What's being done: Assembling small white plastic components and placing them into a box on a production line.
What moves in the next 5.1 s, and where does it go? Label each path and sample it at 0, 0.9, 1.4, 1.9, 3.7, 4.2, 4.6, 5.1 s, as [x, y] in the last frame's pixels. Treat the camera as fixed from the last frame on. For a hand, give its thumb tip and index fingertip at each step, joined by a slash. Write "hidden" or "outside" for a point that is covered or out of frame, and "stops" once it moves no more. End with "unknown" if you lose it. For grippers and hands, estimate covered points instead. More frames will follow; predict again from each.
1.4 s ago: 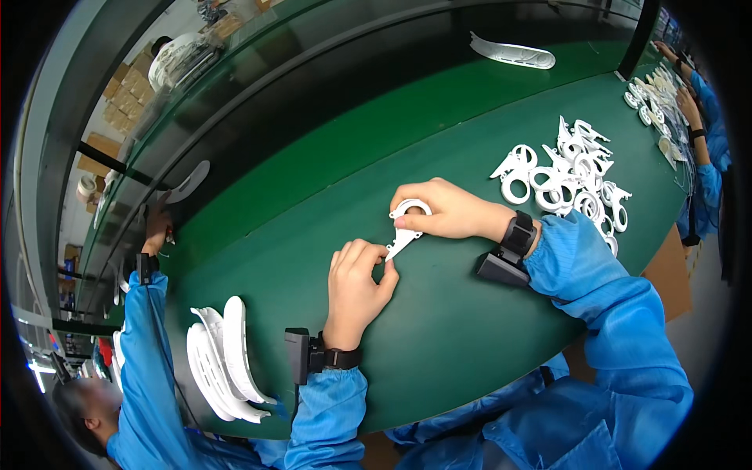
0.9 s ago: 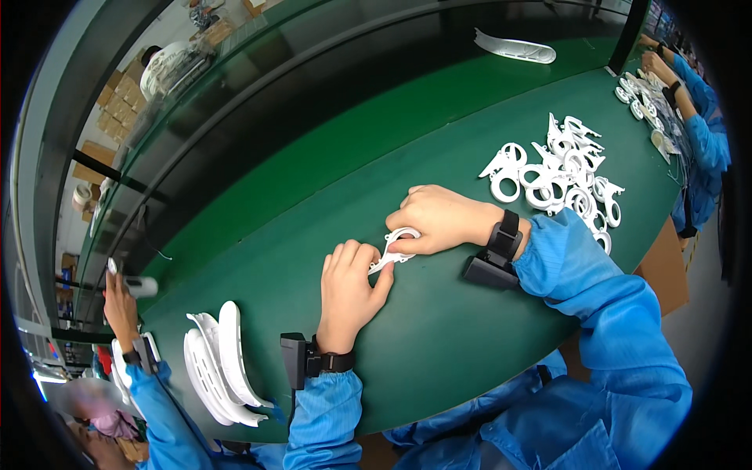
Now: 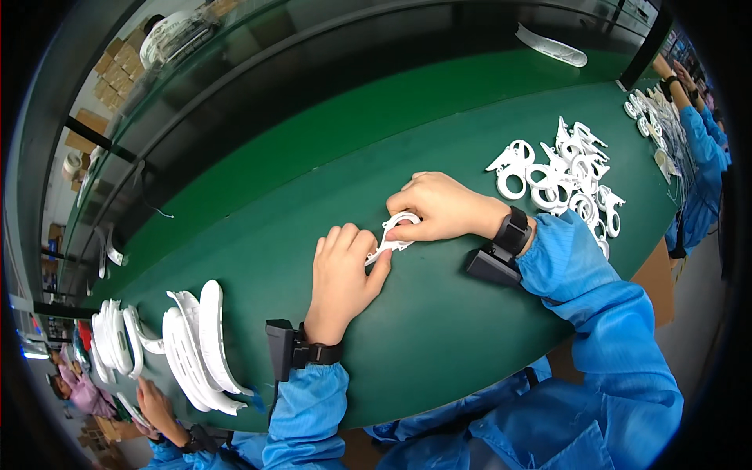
white plastic ring piece with tail: [394, 234] [390, 247] [389, 246] [390, 247] [381, 226] [422, 186] [401, 170] [384, 176]
long curved white plastic shell: [114, 250] [114, 250] [114, 250] [114, 250] [114, 250] [114, 250] [114, 250] [207, 151]
left hand: [385, 253]/[370, 254] [389, 255]/[364, 267] [384, 250]/[362, 265] [383, 250]/[362, 263] [380, 250]/[362, 263] [381, 247]/[365, 262] [370, 241]/[360, 246] [246, 160]/[227, 149]
right hand: [392, 236]/[408, 223] [388, 252]/[422, 232] [385, 245]/[420, 233] [388, 244]/[421, 234] [383, 214]/[399, 217] [397, 178]/[424, 189] [377, 183]/[380, 186] [375, 181]/[367, 200]

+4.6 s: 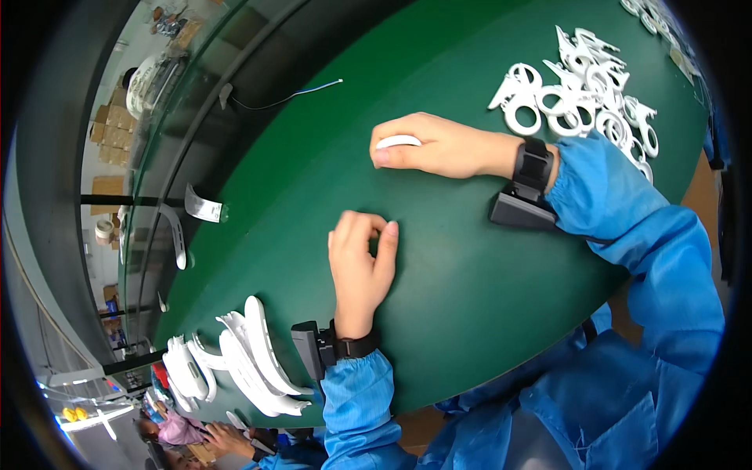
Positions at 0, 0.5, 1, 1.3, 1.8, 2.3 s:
white plastic ring piece with tail: [399, 143] [384, 155] [360, 167] [431, 142] [433, 136] [408, 151]
long curved white plastic shell: [201, 207] [218, 178] [430, 163] [278, 142] [276, 255] [325, 243]
left hand: [391, 224]/[382, 232] [256, 176]/[234, 172] [225, 187]/[215, 187] [292, 156]/[252, 166] [314, 281]/[303, 257] [311, 283]/[308, 265]
right hand: [377, 165]/[384, 165] [371, 165]/[375, 183] [364, 170]/[371, 176] [414, 125]/[415, 141] [419, 116]/[410, 121] [406, 146]/[383, 144]

